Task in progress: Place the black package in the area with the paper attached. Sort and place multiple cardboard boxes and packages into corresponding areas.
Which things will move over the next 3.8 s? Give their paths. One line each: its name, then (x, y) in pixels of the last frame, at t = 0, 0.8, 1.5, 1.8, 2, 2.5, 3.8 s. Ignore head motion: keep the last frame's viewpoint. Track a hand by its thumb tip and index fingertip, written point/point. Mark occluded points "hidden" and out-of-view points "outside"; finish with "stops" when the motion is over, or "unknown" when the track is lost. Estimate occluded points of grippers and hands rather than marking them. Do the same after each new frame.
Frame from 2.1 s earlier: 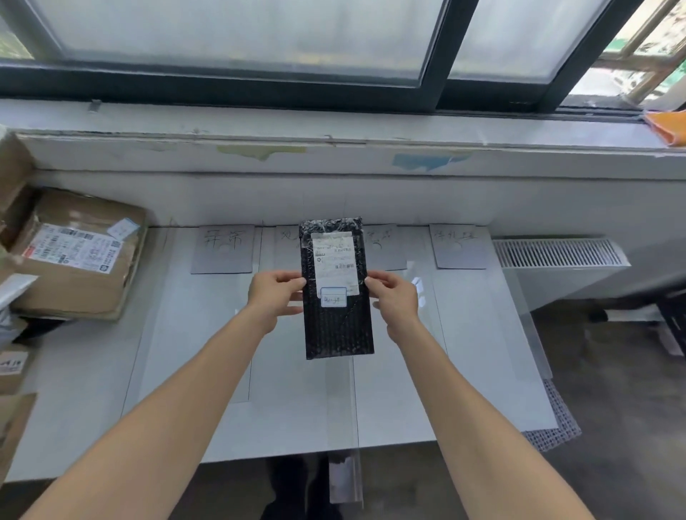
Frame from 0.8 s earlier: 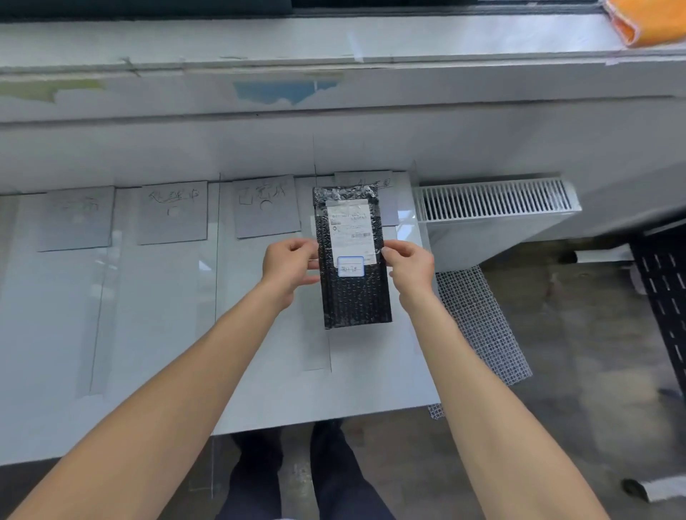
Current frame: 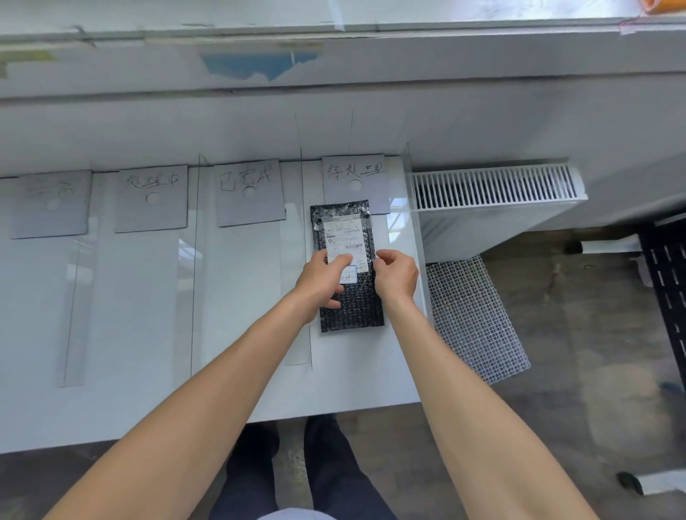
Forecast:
black bubble mailer: (347, 266) (337, 240) stops
left hand: (347, 254)/(326, 249) (300, 217)/(285, 203) outside outside outside outside outside
right hand: (380, 260)/(379, 253) (344, 227)/(352, 213) (7, 208)/(11, 176) outside outside outside outside

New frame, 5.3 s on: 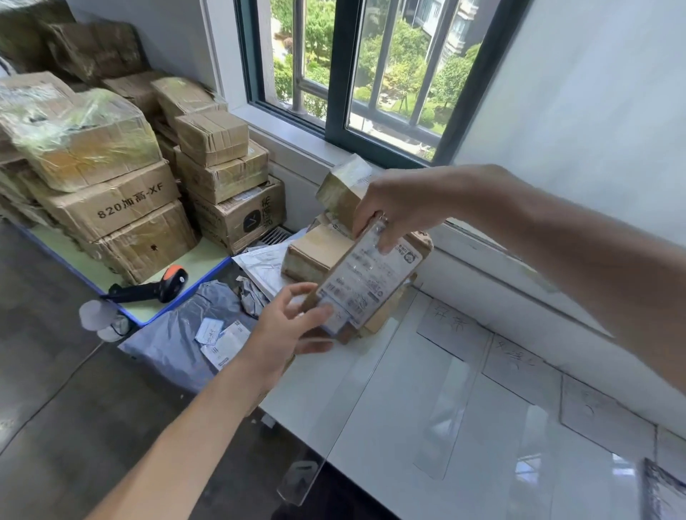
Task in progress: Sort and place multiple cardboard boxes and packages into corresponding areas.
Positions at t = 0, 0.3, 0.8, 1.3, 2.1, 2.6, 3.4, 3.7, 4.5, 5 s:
long cardboard box with label: (368, 277) (382, 290) (396, 297) (366, 259) (379, 276) (386, 305) (443, 377) (496, 405) (544, 434) (516, 416)
left hand: (329, 307)/(320, 290) (341, 338)/(334, 315) (357, 332)/(364, 291) (305, 271)/(328, 262) (349, 226)/(361, 231) (383, 253)/(390, 264) (454, 328)/(454, 343) (505, 355)/(500, 367) (548, 389)/(542, 405) (516, 398)/(523, 394)
right hand: (378, 251)/(353, 234) (384, 260)/(353, 242) (385, 246)/(354, 225) (395, 236)/(378, 223) (395, 309)/(411, 300) (400, 340)/(408, 339) (459, 417)/(464, 415) (522, 448)/(527, 446) (566, 460)/(578, 436) (538, 443)/(542, 417)

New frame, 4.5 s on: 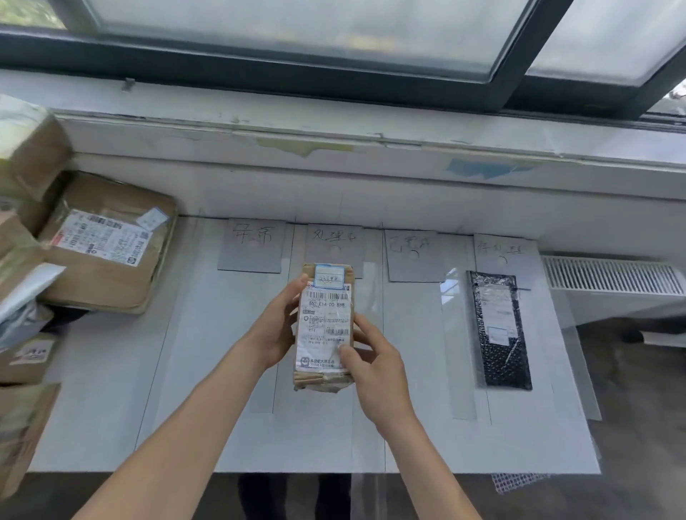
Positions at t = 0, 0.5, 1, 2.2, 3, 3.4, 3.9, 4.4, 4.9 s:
long cardboard box with label: (325, 326) (310, 316) (307, 312) (294, 317) stops
small flat cardboard box with label: (15, 257) (15, 257) (15, 257) (15, 257) (15, 257) (15, 257) (7, 242) (32, 201) (109, 214)
left hand: (310, 277)/(329, 290) (301, 297)/(313, 287) (296, 305)/(306, 283) (259, 262)/(247, 240) outside outside outside outside outside
right hand: (342, 344)/(345, 314) (329, 334)/(333, 303) (325, 329)/(325, 300) (293, 280)/(313, 246) outside outside outside outside (94, 255)/(77, 245)

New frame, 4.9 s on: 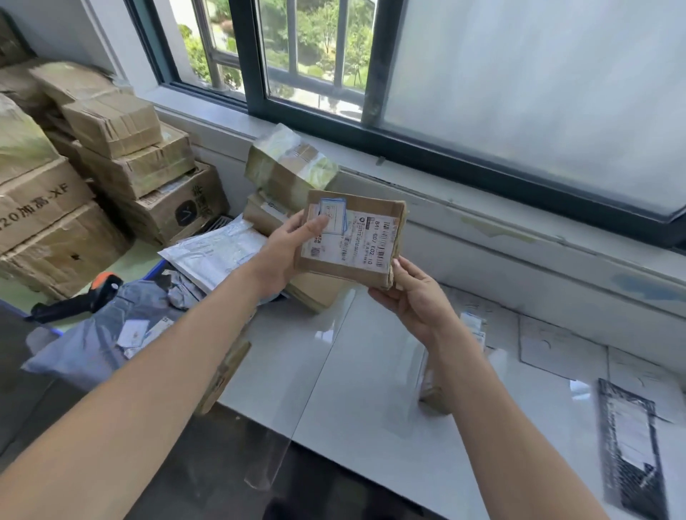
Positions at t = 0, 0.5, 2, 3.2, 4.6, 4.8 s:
small flat cardboard box with label: (352, 238) (375, 267) (411, 257) (463, 277) (373, 324) (373, 322)
left hand: (327, 221)/(332, 215) (354, 243)/(359, 225) (373, 249)/(374, 243) (433, 272)/(431, 257) (350, 320)/(352, 310) (350, 317)/(352, 306)
right hand: (391, 264)/(380, 255) (446, 252)/(418, 255) (452, 253)/(443, 250) (510, 261)/(498, 266) (392, 327)/(393, 319) (391, 328)/(393, 319)

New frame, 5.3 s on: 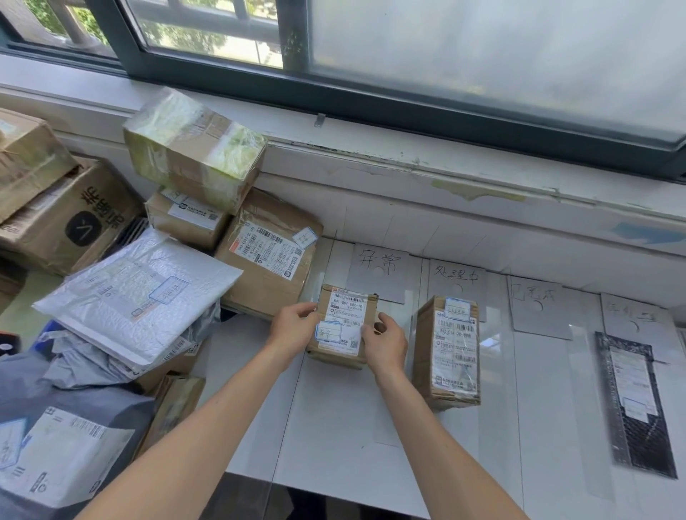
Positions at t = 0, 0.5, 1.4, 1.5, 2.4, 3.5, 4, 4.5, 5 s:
white bubble mailer with blue-edged sticker: (139, 294) (139, 294) (142, 292) (147, 292) (130, 275) (471, 273) (580, 313) (684, 383) outside
left hand: (318, 315)/(320, 304) (304, 261)/(301, 242) (102, 294)/(87, 274) (108, 294)/(91, 277) (73, 227)/(76, 206) (407, 251)/(403, 242) (504, 280)/(497, 273) (598, 339)/(589, 328) (659, 377)/(651, 363)
right hand: (367, 324)/(380, 313) (348, 278)/(365, 250) (186, 284)/(187, 255) (189, 289)/(196, 259) (192, 273)/(205, 261) (502, 301)/(504, 295) (606, 338)/(608, 323) outside outside

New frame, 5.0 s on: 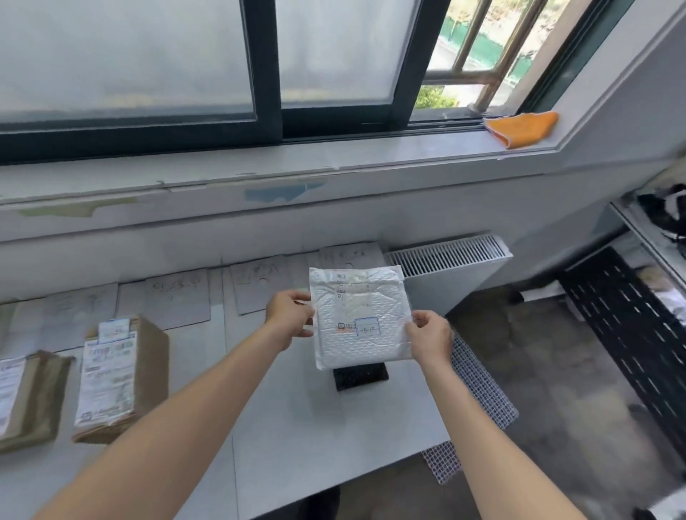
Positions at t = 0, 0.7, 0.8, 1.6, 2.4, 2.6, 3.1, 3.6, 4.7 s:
left hand: (311, 311)/(310, 301) (346, 312)/(331, 303) (345, 312)/(329, 303) (213, 283)/(198, 270) outside outside outside outside outside
right hand: (411, 322)/(412, 315) (390, 319)/(399, 320) (390, 316)/(400, 317) (282, 287)/(287, 266) outside outside outside outside outside

